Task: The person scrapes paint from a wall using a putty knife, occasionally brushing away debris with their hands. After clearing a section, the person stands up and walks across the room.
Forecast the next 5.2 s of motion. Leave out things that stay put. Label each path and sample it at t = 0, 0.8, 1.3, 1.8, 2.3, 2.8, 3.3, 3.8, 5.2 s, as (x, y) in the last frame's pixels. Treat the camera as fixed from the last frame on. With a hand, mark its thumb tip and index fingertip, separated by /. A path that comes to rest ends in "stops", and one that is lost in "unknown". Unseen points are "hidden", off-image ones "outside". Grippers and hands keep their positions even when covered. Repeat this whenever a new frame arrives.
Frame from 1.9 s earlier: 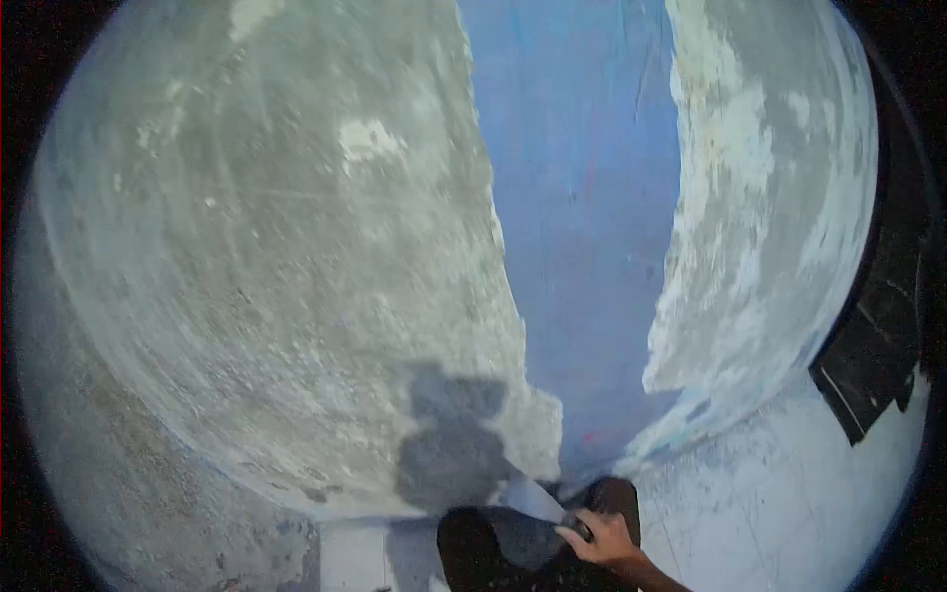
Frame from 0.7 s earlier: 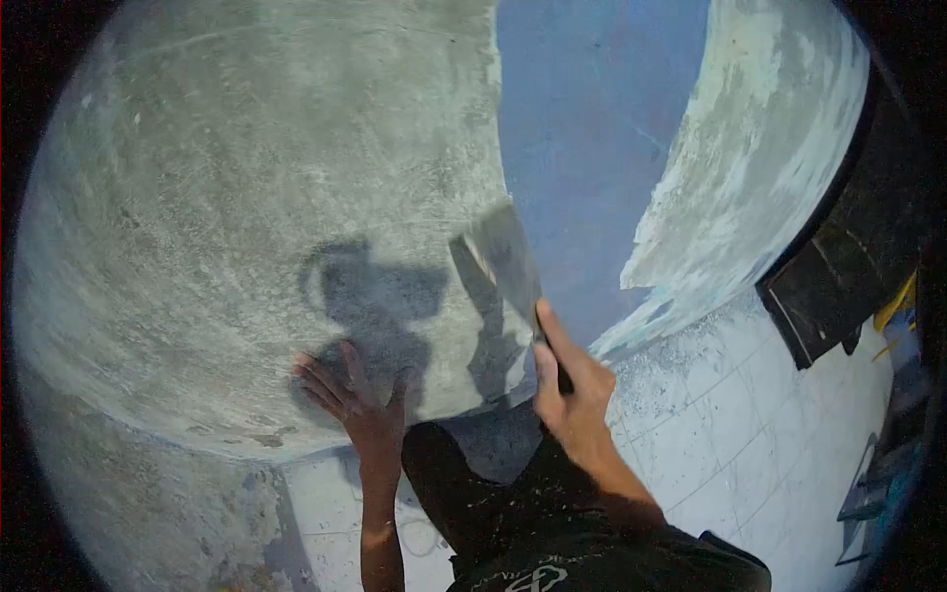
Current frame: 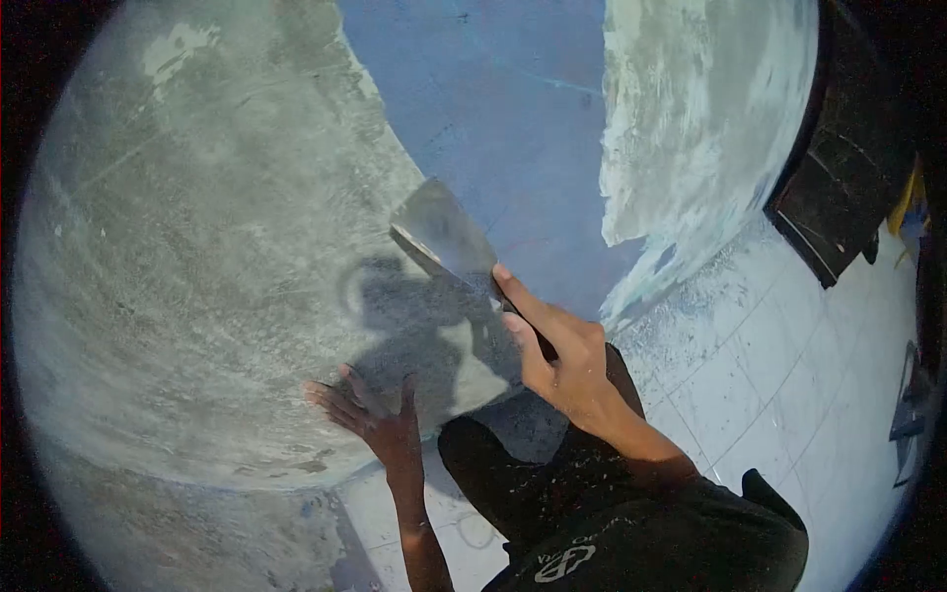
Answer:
metal putty knife with black handle: (478, 268) (448, 248) (482, 285) (489, 278) (461, 261) (490, 280) (497, 316) (481, 273) (483, 261)
left hand: (412, 382)/(345, 365) (406, 388)/(343, 371) (410, 390)/(346, 374) (418, 391)/(346, 377) (425, 392)/(348, 381) (423, 393)/(349, 382) (482, 335)/(479, 303) (429, 223)/(464, 212) (424, 210)/(461, 196)
right hand: (510, 325)/(507, 274) (510, 318)/(496, 270) (523, 332)/(507, 282) (532, 337)/(522, 290) (523, 330)/(507, 281) (522, 331)/(513, 284) (527, 368)/(533, 326) (522, 318)/(516, 276) (523, 299)/(516, 254)

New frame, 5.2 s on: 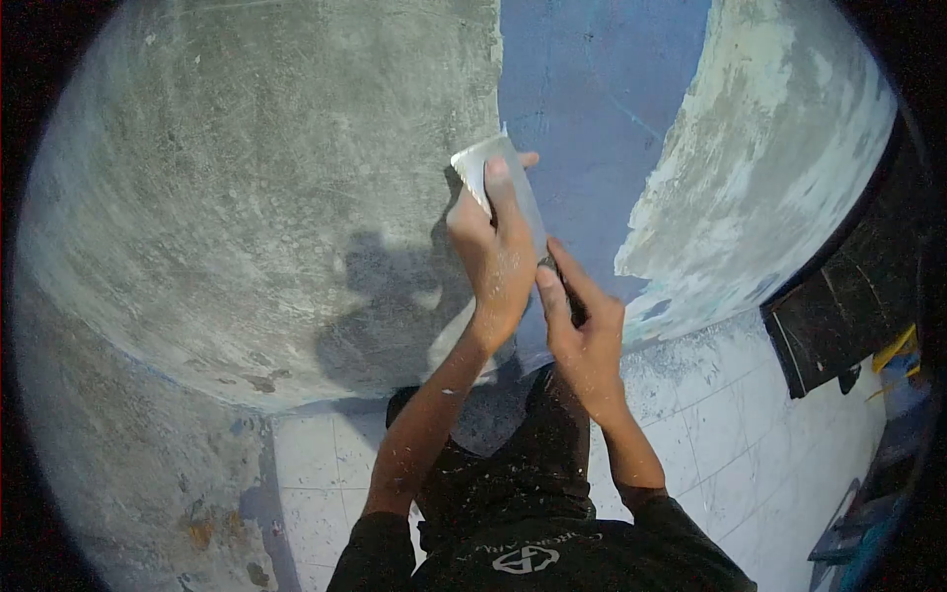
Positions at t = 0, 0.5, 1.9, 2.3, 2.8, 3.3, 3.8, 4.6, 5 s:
metal putty knife with black handle: (524, 232) (522, 226) (518, 200) (520, 178) (518, 193) (517, 215) (516, 120) (525, 140) (519, 166)
left hand: (498, 169)/(525, 173) (497, 150)/(523, 154) (491, 127)/(526, 140) (495, 97)/(528, 114) (495, 108)/(525, 125) (490, 113)/(523, 124) (487, 33)/(521, 58) (499, 33)/(534, 60) (489, 60)/(521, 74)
right hand: (545, 277)/(552, 239) (538, 270)/(546, 232) (537, 256)/(540, 222) (542, 238)/(542, 207) (538, 248)/(537, 213) (536, 251)/(539, 216) (537, 187)/(536, 156) (543, 185)/(540, 157) (544, 205)/(546, 171)

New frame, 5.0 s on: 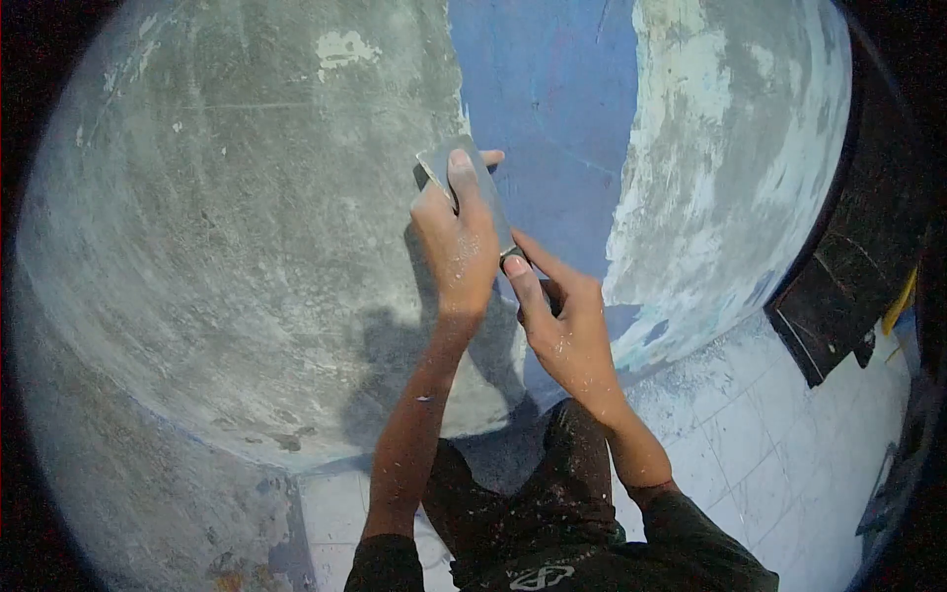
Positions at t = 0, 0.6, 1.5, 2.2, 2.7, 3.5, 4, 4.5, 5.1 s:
metal putty knife with black handle: (491, 226) (499, 222) (488, 166) (546, 460) (492, 374) (487, 306) (489, 320) (493, 299) (498, 299)
left hand: (456, 145)/(485, 148) (470, 138)/(497, 145) (453, 98)/(491, 110) (574, 342)/(574, 326) (471, 356)/(470, 349) (470, 258)/(489, 265) (477, 260)/(494, 265) (473, 240)/(495, 253) (472, 244)/(497, 248)
right hand: (513, 254)/(515, 226) (518, 252)/(519, 225) (514, 221)/(509, 192) (561, 479)/(565, 466) (509, 408)/(509, 395) (502, 338)/(483, 370) (505, 332)/(479, 360) (514, 320)/(501, 370) (518, 317)/(518, 371)

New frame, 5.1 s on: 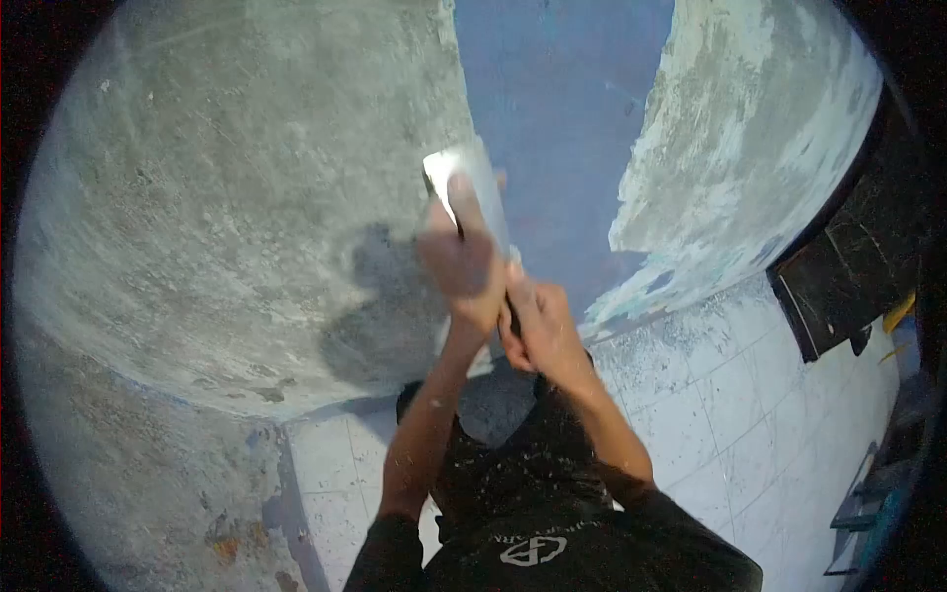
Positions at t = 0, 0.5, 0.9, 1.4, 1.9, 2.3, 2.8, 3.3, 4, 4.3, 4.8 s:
metal putty knife with black handle: (488, 243) (492, 203) (491, 251) (489, 213) (489, 235) (490, 199) (490, 192) (487, 173) (485, 148) (478, 152) (490, 175)
left hand: (454, 173)/(489, 179) (456, 143)/(491, 150) (450, 161)/(486, 169) (455, 143)/(490, 154) (453, 145)/(486, 150) (443, 120)/(487, 128) (448, 108)/(483, 116) (439, 59)/(479, 66) (441, 61)/(486, 76) (425, 58)/(476, 74) (437, 76)/(491, 89)
right hand: (513, 266)/(510, 330) (523, 237)/(518, 314) (520, 258)/(518, 327) (526, 241)/(522, 316) (522, 236)/(518, 310) (526, 220)/(521, 296) (528, 211)/(522, 296) (527, 176)/(515, 268) (531, 176)/(521, 265) (528, 160)/(514, 260) (534, 183)/(518, 277)

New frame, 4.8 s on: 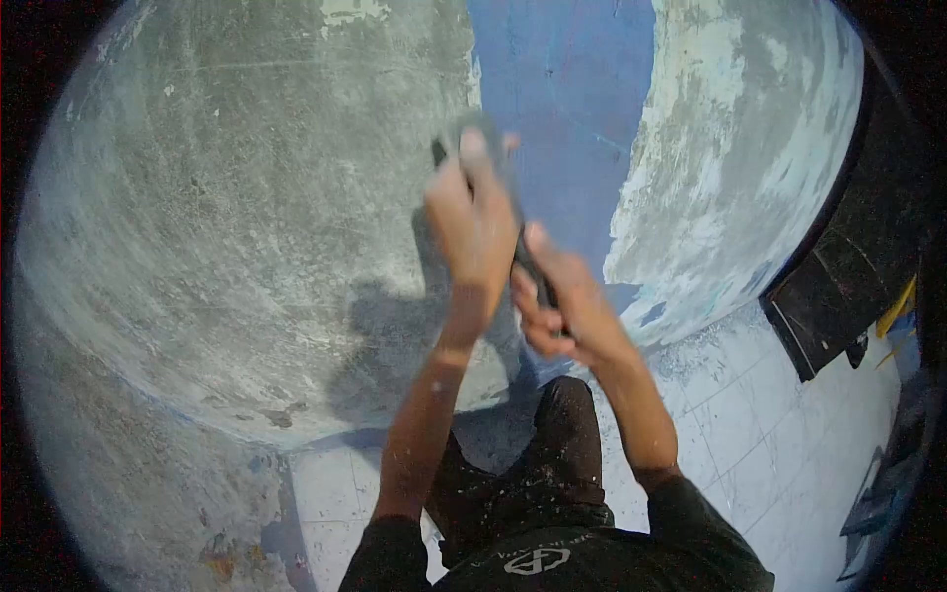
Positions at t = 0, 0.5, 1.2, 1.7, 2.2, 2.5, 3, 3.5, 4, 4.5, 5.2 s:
metal putty knife with black handle: (507, 213) (508, 209) (515, 177) (509, 209) (502, 154) (507, 205) (507, 229) (509, 225) (504, 156) (505, 214) (499, 191)
left hand: (470, 134)/(507, 144) (468, 128)/(508, 146) (475, 101)/(511, 117) (470, 112)/(507, 129) (463, 79)/(504, 99) (468, 120)/(510, 136) (469, 136)/(508, 148) (467, 141)/(509, 153) (464, 82)/(505, 97) (467, 112)/(508, 126) (455, 96)/(503, 111)
right hand: (542, 219)/(529, 294) (543, 215)/(533, 292) (549, 195)/(536, 272) (541, 208)/(532, 282) (538, 170)/(527, 253) (540, 212)/(529, 291) (538, 224)/(532, 299) (543, 218)/(535, 295) (548, 172)/(536, 256) (543, 204)/(535, 282) (539, 183)/(529, 266)

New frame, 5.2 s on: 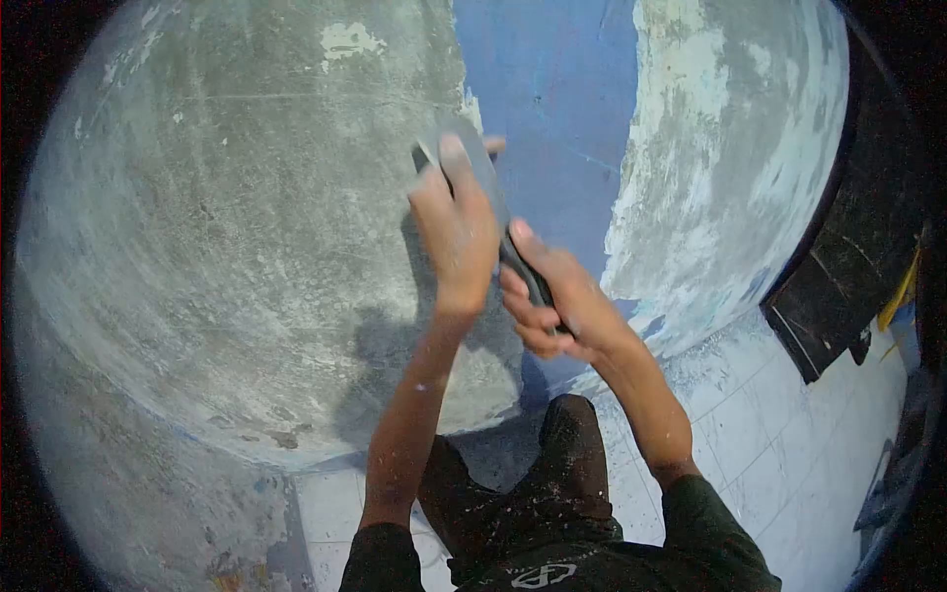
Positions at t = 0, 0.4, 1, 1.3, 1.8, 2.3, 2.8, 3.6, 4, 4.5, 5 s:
metal putty knife with black handle: (493, 216) (499, 161) (627, 463) (590, 412) (493, 315) (493, 299) (489, 309) (495, 298) (495, 279) (496, 288) (493, 255)
left hand: (448, 128)/(495, 139) (461, 74)/(504, 95) (559, 408)/(563, 398) (432, 490)/(435, 484) (377, 441)/(350, 426) (407, 391)/(353, 364) (402, 400)/(352, 367) (402, 404)/(353, 372) stops
right hand: (529, 207)/(523, 286) (533, 163)/(518, 244) (623, 468)/(616, 481) (584, 435)/(592, 423) (495, 361)/(514, 303) (493, 348)/(507, 304) (491, 348)/(503, 300) (504, 338)/(507, 292) (514, 336)/(513, 293) (512, 327)/(513, 279) (512, 316)/(518, 263)

